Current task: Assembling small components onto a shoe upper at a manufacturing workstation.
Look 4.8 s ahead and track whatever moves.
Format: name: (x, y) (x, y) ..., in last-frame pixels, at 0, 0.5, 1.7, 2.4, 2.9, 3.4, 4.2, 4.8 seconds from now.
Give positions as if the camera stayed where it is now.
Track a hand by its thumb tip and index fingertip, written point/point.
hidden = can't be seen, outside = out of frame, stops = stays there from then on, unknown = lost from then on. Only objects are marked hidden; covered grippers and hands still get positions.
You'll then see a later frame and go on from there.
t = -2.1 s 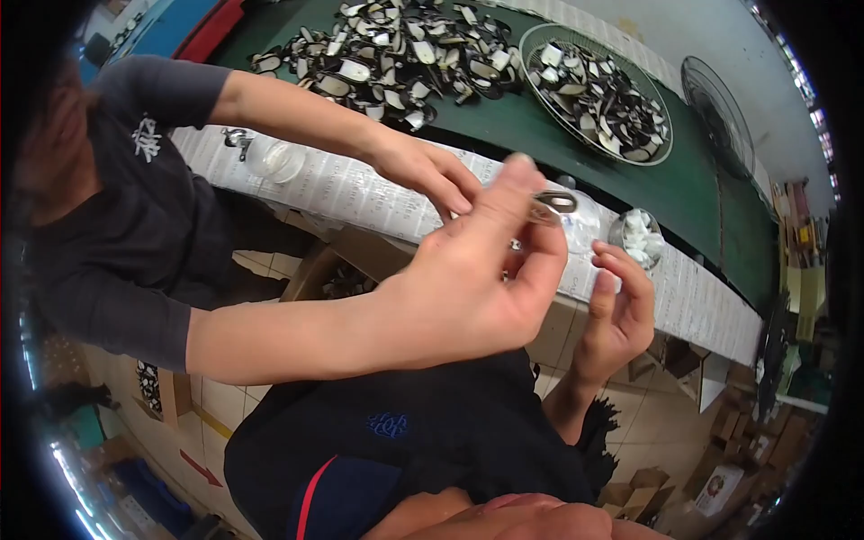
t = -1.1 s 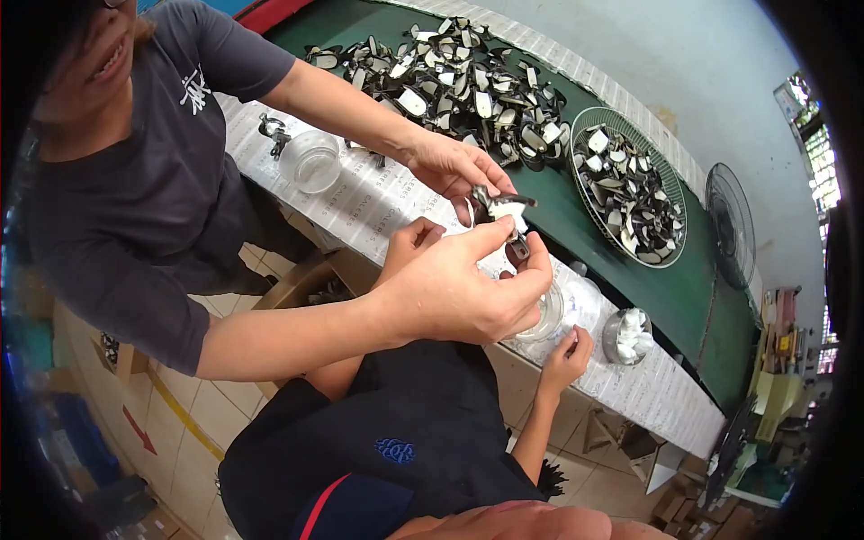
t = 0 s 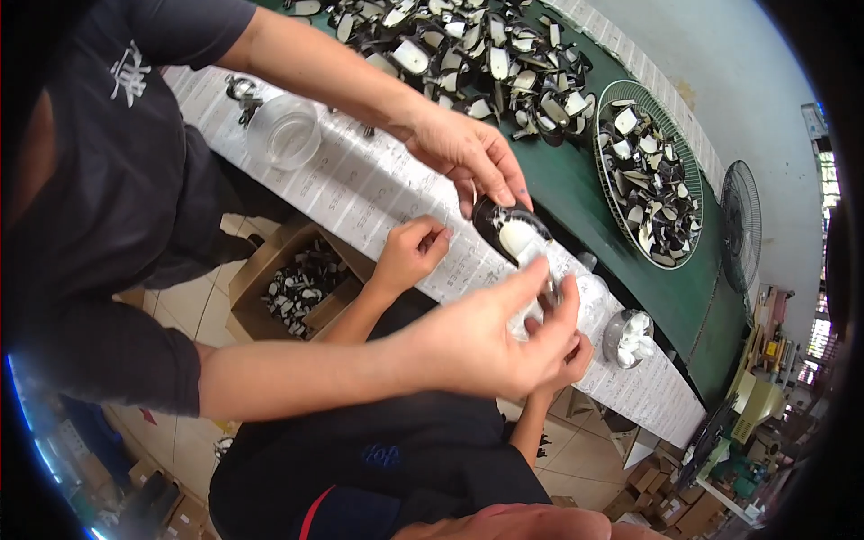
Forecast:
left hand: (532, 264)/(552, 287) (582, 324)/(601, 341) (492, 355)/(475, 357) (460, 290)/(442, 295) (419, 238)/(407, 254) (419, 234)/(398, 250) (422, 233)/(401, 249) (419, 246)/(403, 272)
right hand: (576, 339)/(578, 334) (575, 333)/(577, 327) (602, 381)/(601, 347) (576, 356)/(578, 336) stops

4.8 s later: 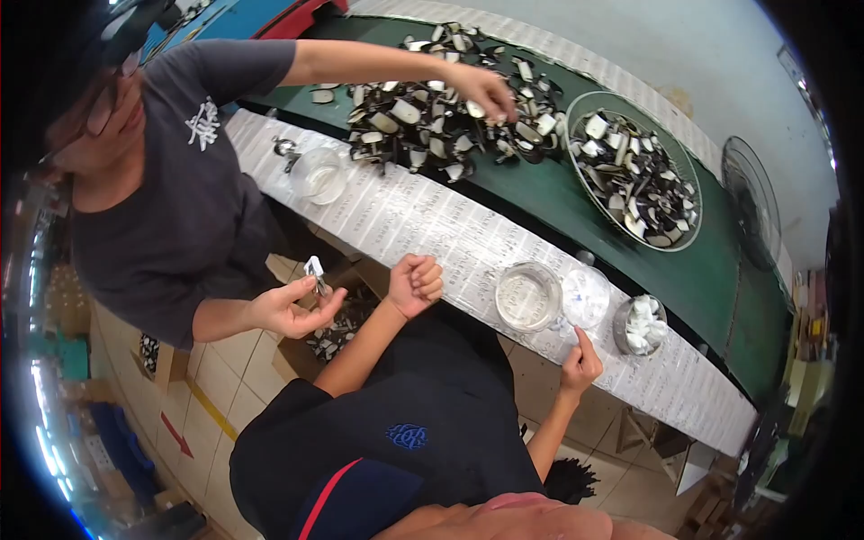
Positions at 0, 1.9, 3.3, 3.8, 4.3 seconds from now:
left hand: (422, 255)/(411, 277) (440, 213)/(438, 222) (446, 219)/(442, 228) (462, 258)/(462, 272) (446, 267)/(451, 278)

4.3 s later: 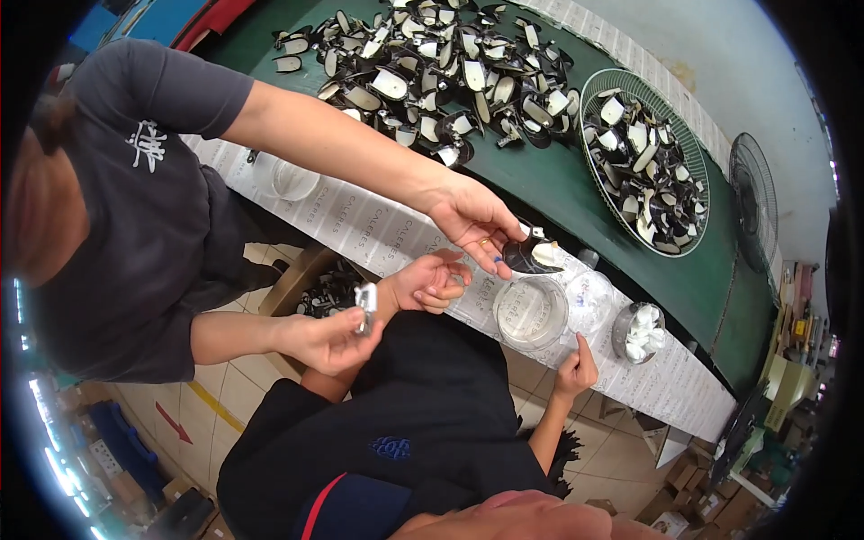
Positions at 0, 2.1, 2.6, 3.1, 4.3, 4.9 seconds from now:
left hand: (443, 278)/(450, 296) (433, 272)/(441, 287) (460, 252)/(467, 281) stops

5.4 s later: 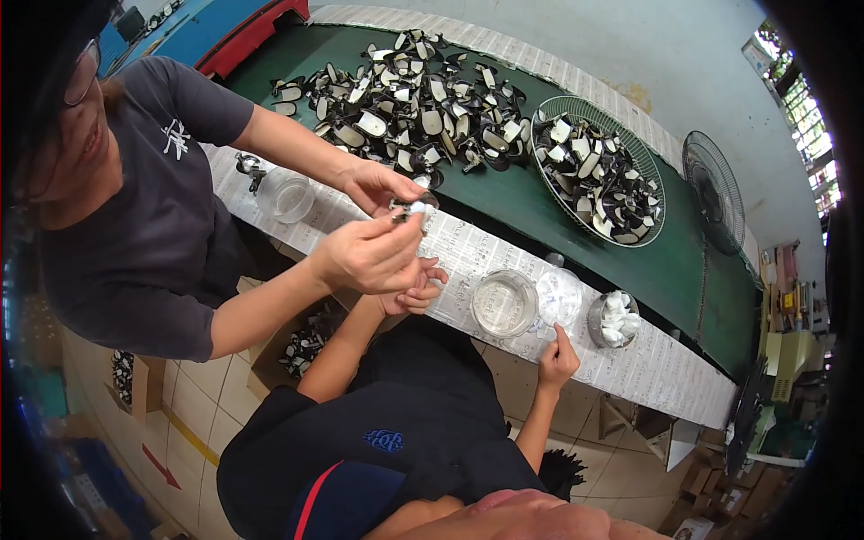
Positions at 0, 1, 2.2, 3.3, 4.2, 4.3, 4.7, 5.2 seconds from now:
dark brown leather-wrapped shoe heel with white core: (417, 202) (417, 202) (417, 202) (417, 202) (417, 202) (417, 202) (417, 202) (495, 210)
left hand: (433, 259)/(444, 280) (436, 254)/(446, 272) (443, 256)/(443, 281) (431, 281)/(441, 310) (412, 296)/(420, 305) (428, 268)/(436, 287) (428, 266)/(445, 283) (430, 258)/(447, 273)
right hand: (561, 342)/(558, 325) (561, 343)/(559, 326) (561, 343)/(560, 325) (564, 348)/(562, 329) (577, 350)/(573, 335) (573, 317)/(563, 303) (484, 258)/(488, 272) (473, 214)/(477, 214)

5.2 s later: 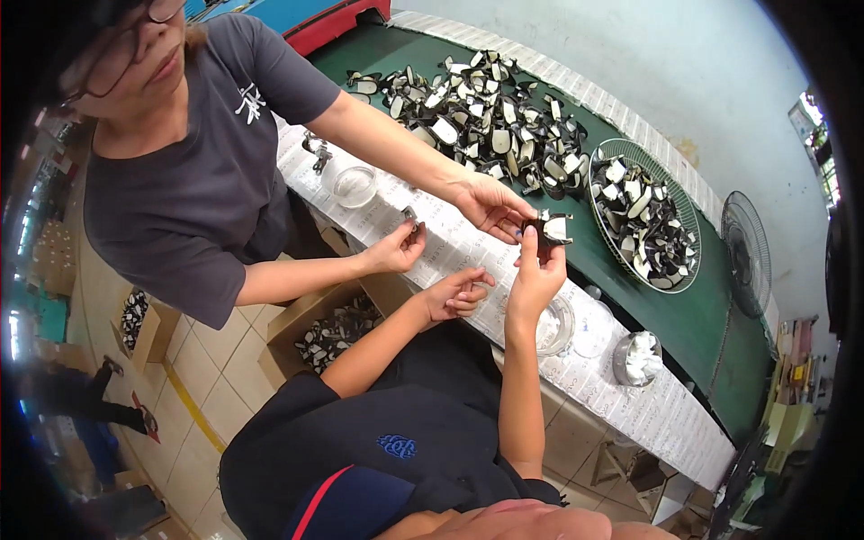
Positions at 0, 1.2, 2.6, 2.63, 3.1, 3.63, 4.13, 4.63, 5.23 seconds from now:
dark brown leather-wrapped shoe heel with white core: (547, 234) (526, 244) (512, 263) (512, 264) (500, 293) (499, 310) (502, 307) (497, 313) (508, 315)
left hand: (478, 268)/(492, 286) (505, 253)/(512, 229) (497, 259)/(505, 243) (497, 259)/(506, 243) (488, 274)/(494, 270) (486, 281)/(493, 273) (493, 279)/(502, 272) (493, 283)/(501, 274) (461, 327)/(517, 294)
right hand: (531, 232)/(533, 232) (523, 282)/(535, 269) (509, 299)/(523, 281) (509, 300)/(525, 281) (480, 320)/(508, 295) (473, 343)/(511, 318) (462, 345)/(491, 323) (457, 351)/(481, 323) (474, 334)/(512, 326)

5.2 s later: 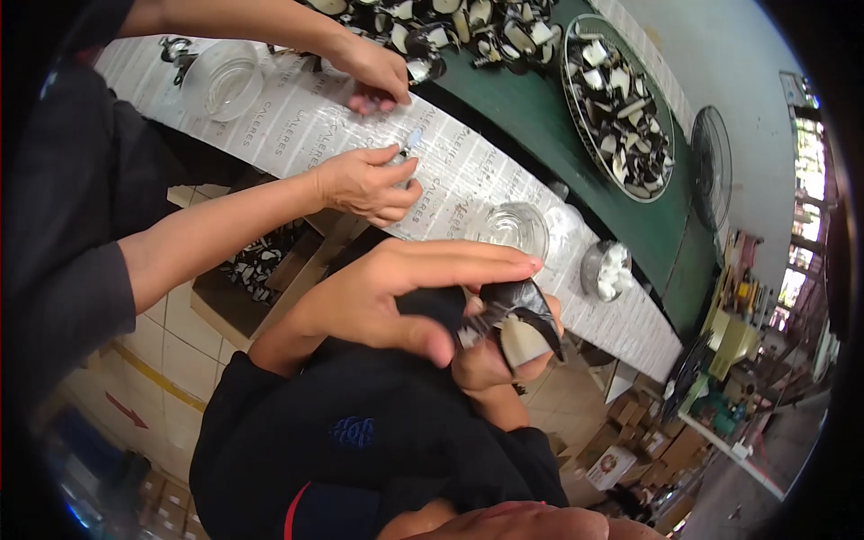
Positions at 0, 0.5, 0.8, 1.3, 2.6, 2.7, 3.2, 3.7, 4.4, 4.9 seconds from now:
dark brown leather-wrapped shoe heel with white core: (514, 325) (523, 373) (534, 393) (537, 408) (538, 413) (539, 414) (507, 394) (481, 391) (600, 419) (596, 413)
left hand: (451, 375)/(520, 274) (495, 417)/(537, 325) (514, 431)/(557, 347) (514, 430)/(567, 380) (507, 454)/(571, 394) (511, 448)/(573, 396) (486, 417)/(547, 372) (508, 460)/(584, 191) (662, 423)/(675, 315) (651, 401)/(664, 321)
right hand: (450, 319)/(505, 307) (467, 355)/(521, 340) (471, 372)/(514, 352) (478, 385)/(510, 370) (491, 378)/(510, 364) (488, 375)/(506, 360) (462, 370)/(492, 358) (506, 392)/(555, 406) (584, 419)/(620, 438) (584, 423)/(618, 433)

